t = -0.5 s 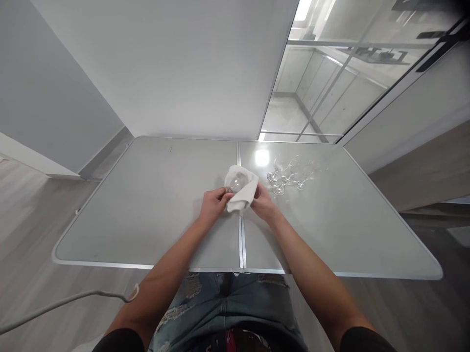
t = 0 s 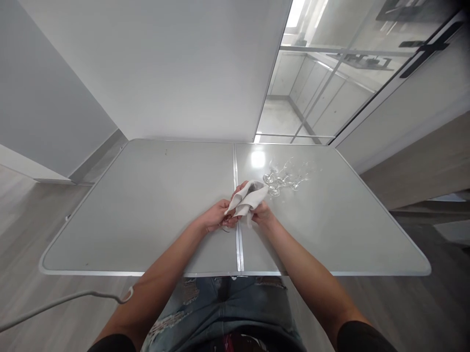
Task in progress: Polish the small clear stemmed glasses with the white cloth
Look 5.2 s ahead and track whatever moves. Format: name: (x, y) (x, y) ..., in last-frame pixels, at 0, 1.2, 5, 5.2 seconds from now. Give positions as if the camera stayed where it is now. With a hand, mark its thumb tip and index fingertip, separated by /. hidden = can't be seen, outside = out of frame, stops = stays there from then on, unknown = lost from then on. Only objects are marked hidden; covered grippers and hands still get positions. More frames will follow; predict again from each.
white cloth: (248, 199) (236, 197) stops
small clear stemmed glass: (236, 207) (236, 200) (207, 190) (209, 190)
left hand: (242, 207)/(240, 218) (237, 200)/(234, 208) (225, 190)/(212, 187) (226, 190)/(213, 185)
right hand: (247, 205)/(241, 194) (232, 204)/(234, 196) (237, 202)/(228, 193) (234, 202)/(229, 193)

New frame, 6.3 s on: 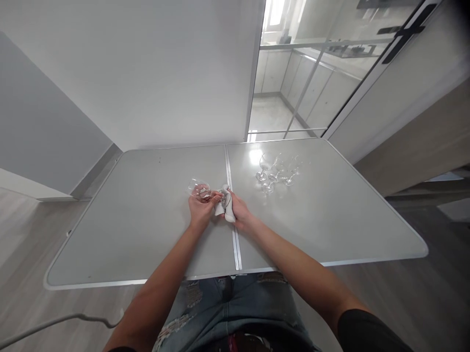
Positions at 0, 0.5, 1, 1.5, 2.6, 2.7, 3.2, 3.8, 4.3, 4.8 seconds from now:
white cloth: (226, 206) (223, 209) (223, 214) (234, 210) (290, 202) (290, 202) (291, 202) (270, 214) (230, 213) (230, 213)
small clear stemmed glass: (203, 192) (196, 191) (202, 191) (225, 199) (290, 183) (290, 183) (290, 182) (283, 183) stops
left hand: (221, 196)/(208, 189) (215, 192)/(203, 189) (215, 191)/(204, 185) (231, 204)/(229, 200) (234, 206)/(220, 214) (234, 207)/(220, 215) (234, 207)/(220, 215) (211, 194)/(202, 207) (199, 187)/(194, 201) (201, 187)/(195, 201)
right hand: (227, 187)/(222, 198) (222, 192)/(217, 204) (217, 214)/(223, 218) (231, 206)/(231, 204) (285, 187)/(285, 188) (285, 187)/(285, 188) (284, 188)/(285, 187) (255, 198)/(257, 204) (215, 203)/(219, 208) (215, 204)/(219, 209)

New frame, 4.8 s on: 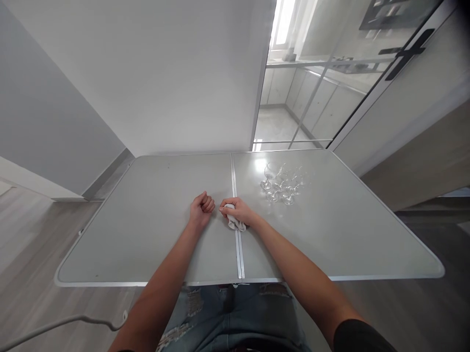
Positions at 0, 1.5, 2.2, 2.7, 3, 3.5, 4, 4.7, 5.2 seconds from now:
white cloth: (234, 220) (287, 233) (295, 215) (229, 221) (181, 225) (174, 228) (280, 216) (302, 202) (243, 210)
small clear stemmed glass: (287, 194) (287, 194) (298, 193) (227, 198) (175, 202) (159, 205) (155, 212) stops
small clear stemmed glass: (268, 189) (268, 189) (274, 190) (185, 207) (148, 217) (141, 216) stops
small clear stemmed glass: (269, 176) (269, 176) (269, 176) (269, 176) (269, 176) (269, 176) (269, 176) (275, 176) (183, 198)
small clear stemmed glass: (296, 182) (296, 182) (296, 182) (296, 182) (296, 182) (296, 182) (296, 182) (304, 182) (247, 184)
left hand: (207, 193)/(201, 207) (229, 201)/(225, 212) (283, 197)/(278, 195) (191, 210)/(196, 213) (152, 224)/(158, 227) (147, 222)/(149, 224) (231, 214)/(227, 215) (278, 184)/(278, 182) (190, 203)/(191, 202)
right hand: (221, 210)/(224, 215) (281, 209)/(274, 206) (290, 197)/(292, 197) unknown

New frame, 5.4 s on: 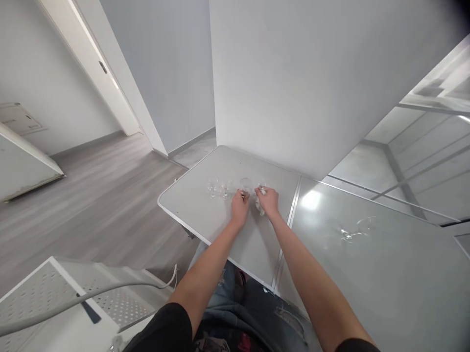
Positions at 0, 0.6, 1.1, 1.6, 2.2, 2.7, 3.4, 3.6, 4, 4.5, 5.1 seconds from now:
white cloth: (260, 203) (257, 202) (352, 252) (310, 236) (235, 214) (245, 229) (279, 216) (289, 215) (306, 230) (335, 218) (317, 217)
small clear stemmed glass: (212, 189) (212, 189) (212, 189) (212, 189) (213, 187) (211, 187) (208, 191) (246, 205) (285, 213) (306, 208) (301, 214)
small clear stemmed glass: (262, 189) (255, 185) stops
small clear stemmed glass: (355, 230) (355, 230) (359, 229) (322, 213) (236, 199) stops
left hand: (247, 195)/(248, 195) (246, 196)/(246, 193) (254, 226)/(247, 233) (249, 227)/(246, 237) (217, 196)/(209, 191) (222, 191)/(213, 186) (225, 190)/(214, 186) (264, 205)/(254, 200) (307, 222)/(295, 220) (306, 216)/(303, 203) (300, 222)/(296, 211)
right hand: (257, 189)/(256, 190) (252, 189)/(253, 186) (354, 232)/(369, 236) (306, 215)/(306, 216) (230, 205)/(231, 204) (241, 215)/(241, 208) (298, 213)/(296, 222) (304, 219)/(304, 225) (320, 218)/(317, 222) (355, 214)/(346, 220) (320, 217)/(320, 207)

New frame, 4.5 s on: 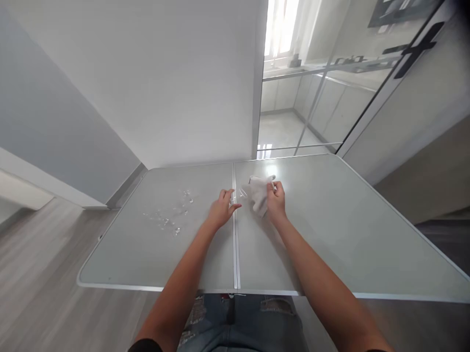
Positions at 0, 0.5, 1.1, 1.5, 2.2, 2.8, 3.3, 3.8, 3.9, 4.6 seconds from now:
white cloth: (258, 194) (245, 201) (250, 202) (249, 200) (250, 198) (254, 202) (248, 197) (250, 205) (250, 205) (257, 196)
small clear stemmed glass: (240, 196) (240, 202) (243, 204) (244, 201) (244, 200) (245, 201) (244, 201) (246, 205) (246, 206) (245, 195)
left hand: (240, 203)/(235, 193) (241, 211)/(235, 202) (244, 209)/(241, 199) (243, 208)/(239, 197) (243, 209)/(240, 197) (242, 209)/(239, 197) (242, 208)/(239, 197) (243, 211)/(245, 216) (244, 211)/(246, 213) (241, 205)/(241, 197)
right hand: (267, 183)/(267, 190) (244, 201)/(245, 190) (256, 194)/(246, 184) (259, 190)/(246, 183) (256, 189)/(246, 183) (260, 185)/(247, 186) (246, 197)/(240, 195) (253, 197)/(241, 190) (256, 196)/(242, 194) (267, 189)/(267, 174)

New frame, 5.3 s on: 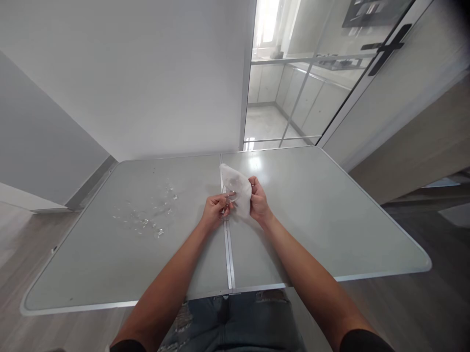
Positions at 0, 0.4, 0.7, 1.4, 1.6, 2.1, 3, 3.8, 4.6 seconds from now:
white cloth: (237, 189) (249, 194) (246, 193) (238, 190) (239, 200) (233, 201) (223, 201) (233, 215) (225, 217)
small clear stemmed glass: (233, 193) (240, 197) (238, 196) (235, 197) (236, 201) (237, 196) (218, 192) (217, 192) (214, 191)
left hand: (227, 197)/(234, 195) (240, 205)/(240, 211) (235, 201)/(241, 208) (229, 207)/(232, 197) (230, 210)/(233, 204) (237, 201)/(239, 211) (223, 193)/(216, 189) (217, 194)/(223, 189) (216, 193)/(218, 187)
right hand: (243, 191)/(252, 187) (246, 187)/(236, 189) (245, 187)/(236, 186) (232, 197)/(238, 192) (240, 189)/(245, 196) unknown

